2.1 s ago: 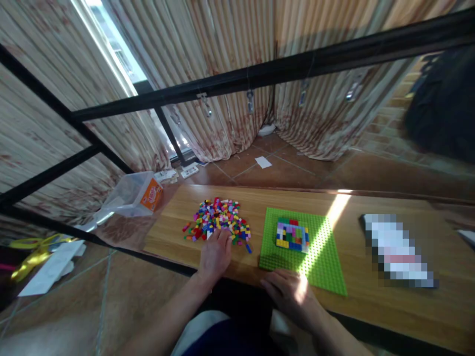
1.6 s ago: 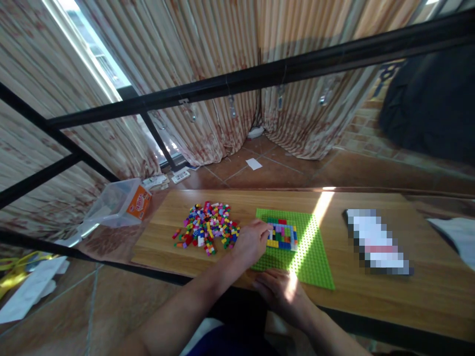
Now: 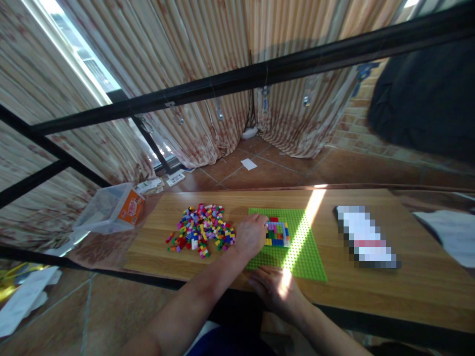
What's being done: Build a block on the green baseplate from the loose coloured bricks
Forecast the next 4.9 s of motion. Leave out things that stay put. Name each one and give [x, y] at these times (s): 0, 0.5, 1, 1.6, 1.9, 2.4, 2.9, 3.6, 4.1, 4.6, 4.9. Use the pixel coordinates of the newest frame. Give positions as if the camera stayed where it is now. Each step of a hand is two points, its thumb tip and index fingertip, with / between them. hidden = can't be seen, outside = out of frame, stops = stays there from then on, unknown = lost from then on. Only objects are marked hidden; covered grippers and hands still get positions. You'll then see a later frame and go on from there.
left hand: [266, 226]/[267, 226] [265, 231]/[269, 229] [265, 232]/[270, 231] [266, 230]/[271, 230] [262, 220]/[266, 215] [270, 224]/[273, 219] [268, 224]/[272, 220] [263, 234]/[264, 222] [213, 256]/[218, 255] [220, 250]/[222, 250] [221, 248]/[222, 249]

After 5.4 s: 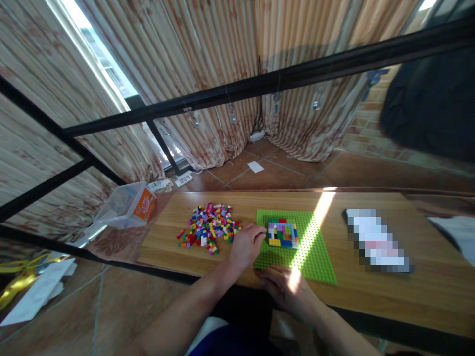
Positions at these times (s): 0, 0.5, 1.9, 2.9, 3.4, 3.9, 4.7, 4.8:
small pink brick: [265, 234] [276, 227] [275, 228] hidden hidden hidden hidden hidden
long blue brick: [242, 251] [242, 251] [242, 251] [242, 251] [244, 251] [260, 243] hidden hidden
left hand: [263, 235]/[268, 234] [274, 230]/[279, 233] [272, 235]/[279, 230] [230, 248]/[237, 245] [242, 253]/[249, 252] [260, 246]/[263, 245] [279, 234]/[280, 234] [278, 236]/[281, 235]

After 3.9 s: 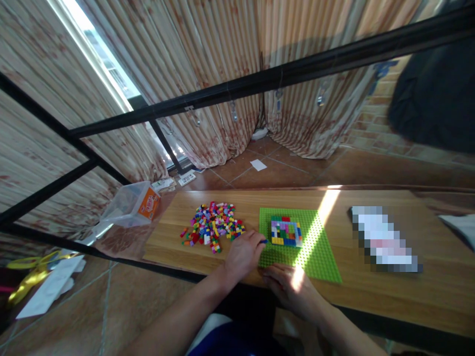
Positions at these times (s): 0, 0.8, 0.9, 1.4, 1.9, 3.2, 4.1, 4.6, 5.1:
left hand: [264, 244]/[266, 244] [282, 233]/[283, 233] [281, 234]/[284, 234] [282, 237]/[285, 232] [269, 239]/[279, 227] [246, 246]/[250, 248] [267, 233]/[271, 235] stops

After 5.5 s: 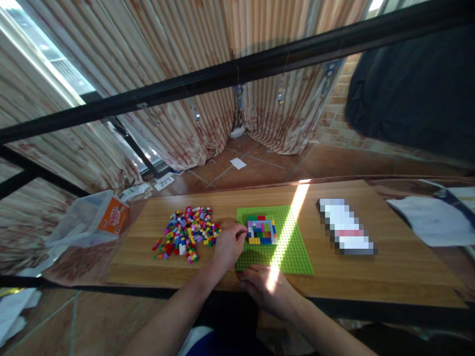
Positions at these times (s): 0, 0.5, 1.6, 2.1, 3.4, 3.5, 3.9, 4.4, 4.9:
small lime brick: [246, 234] [251, 231] [250, 224] [251, 223] hidden hidden hidden hidden hidden
left hand: [243, 234]/[249, 235] [249, 230]/[254, 231] [251, 227]/[250, 221] [252, 226]/[250, 221] [222, 244]/[225, 242] [222, 243]/[225, 242] [223, 249]/[226, 239] [222, 246]/[226, 235] [231, 242]/[227, 242]

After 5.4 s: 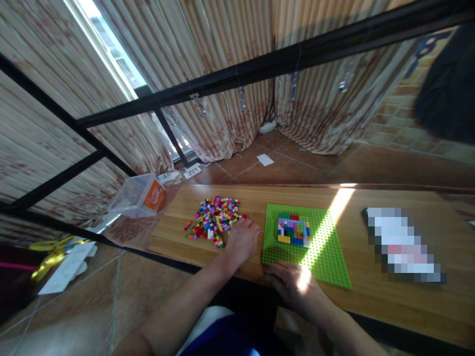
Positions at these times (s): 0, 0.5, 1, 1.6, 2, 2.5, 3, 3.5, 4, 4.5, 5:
left hand: [257, 232]/[258, 236] [257, 232]/[259, 237] [258, 232]/[259, 235] [278, 227]/[282, 226] [277, 227]/[279, 226] [280, 226]/[280, 224] [278, 224]/[280, 227] [280, 224]/[281, 225] [281, 225]/[280, 225] [269, 216]/[272, 218] [257, 236]/[259, 235]

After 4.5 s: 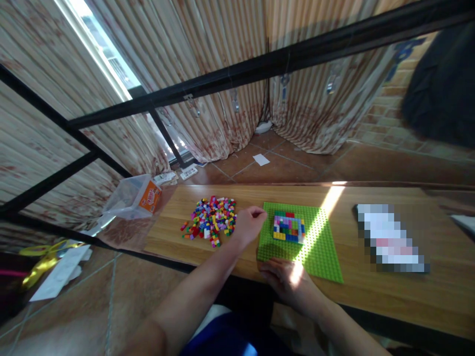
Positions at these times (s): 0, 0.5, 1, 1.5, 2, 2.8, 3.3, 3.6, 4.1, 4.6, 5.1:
small yellow brick: hidden hidden hidden hidden hidden hidden hidden [243, 223] [273, 225] [277, 225] [277, 224]
left hand: [264, 215]/[267, 217] [252, 235]/[255, 234] [250, 235]/[253, 234] [255, 231]/[258, 232] [254, 232]/[256, 233] [245, 230]/[250, 231] [239, 226]/[246, 227] [245, 225]/[251, 224] [273, 226]/[279, 225] [277, 226]/[281, 226] [276, 227]/[278, 221]

